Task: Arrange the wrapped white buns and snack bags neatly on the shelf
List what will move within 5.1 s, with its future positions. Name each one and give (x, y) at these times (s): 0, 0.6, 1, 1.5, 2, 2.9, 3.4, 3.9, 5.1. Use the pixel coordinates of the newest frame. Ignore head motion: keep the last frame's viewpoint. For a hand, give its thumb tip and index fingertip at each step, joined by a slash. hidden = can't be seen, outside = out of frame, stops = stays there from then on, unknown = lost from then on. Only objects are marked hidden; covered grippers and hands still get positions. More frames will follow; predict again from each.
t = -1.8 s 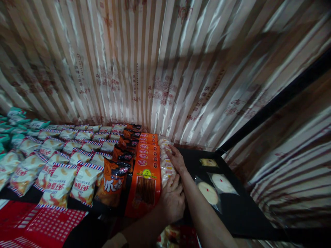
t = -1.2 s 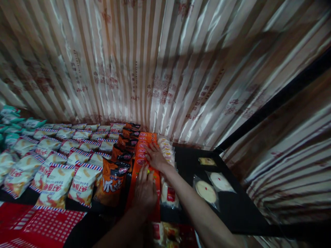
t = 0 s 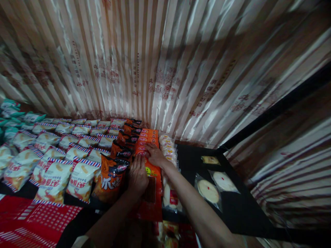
left hand: (142, 171)/(144, 156) (144, 170)/(144, 158) (143, 171)/(145, 157) (149, 168)/(149, 155) (150, 168)/(148, 157) (150, 167)/(147, 157) (151, 165)/(147, 155) (152, 165)/(151, 156) (153, 165)/(151, 156)
right hand: (146, 153)/(144, 145) (145, 161)/(141, 153) (141, 157)/(137, 149) (143, 154)/(138, 149) (153, 150)/(145, 143) (161, 148)/(156, 141) (161, 144)/(156, 141) (160, 142)/(157, 142) (157, 137)/(157, 130)

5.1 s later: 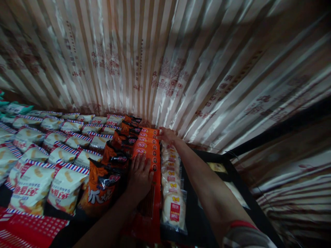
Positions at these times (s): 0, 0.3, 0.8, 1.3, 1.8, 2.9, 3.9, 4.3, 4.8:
left hand: (152, 171)/(150, 160) (151, 171)/(150, 160) (151, 171)/(150, 160) (151, 171)/(150, 160) (156, 161)/(154, 150) (155, 154)/(154, 147) (157, 170)/(157, 158) (153, 181)/(152, 164) (152, 181)/(151, 165)

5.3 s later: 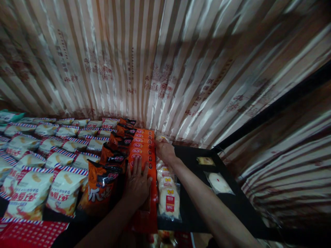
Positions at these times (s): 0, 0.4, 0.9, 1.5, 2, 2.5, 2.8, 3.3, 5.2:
right hand: (158, 148)/(154, 145) (160, 146)/(155, 141) (158, 146)/(155, 143) (156, 145)/(153, 141) (138, 154)/(133, 145) (142, 167)/(139, 154) (145, 213)/(143, 191) (145, 223)/(139, 200) (140, 212)/(136, 198)

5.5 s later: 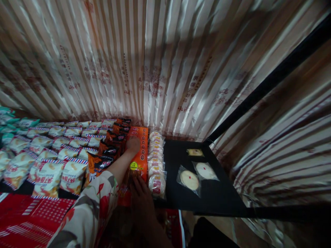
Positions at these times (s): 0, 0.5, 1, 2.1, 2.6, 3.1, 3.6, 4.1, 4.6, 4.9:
left hand: (136, 142)/(137, 141) (140, 147)/(142, 146) (137, 150)/(141, 149) (142, 149)/(140, 145) unknown

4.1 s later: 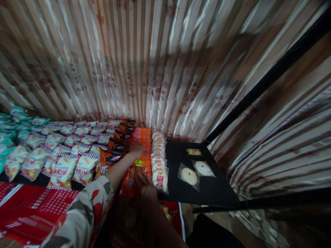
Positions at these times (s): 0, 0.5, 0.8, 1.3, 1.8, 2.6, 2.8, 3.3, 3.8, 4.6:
left hand: (145, 153)/(143, 150) (145, 152)/(143, 150) (145, 152)/(143, 148) (141, 149)/(143, 148) (144, 157)/(144, 153) (146, 163)/(146, 155) stops
right hand: (138, 186)/(135, 176) (139, 186)/(135, 176) (138, 186)/(135, 176) (139, 186)/(135, 177) (140, 184)/(133, 175) (141, 187)/(132, 182) (148, 179)/(142, 173) (151, 158)/(146, 153) (153, 146)/(148, 145) (153, 147)/(148, 148)

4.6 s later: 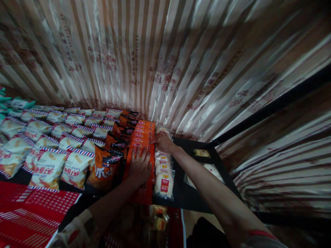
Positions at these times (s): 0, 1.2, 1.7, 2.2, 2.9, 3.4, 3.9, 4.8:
right hand: (157, 145)/(151, 145) (158, 139)/(152, 139) (154, 135)/(152, 136) unknown

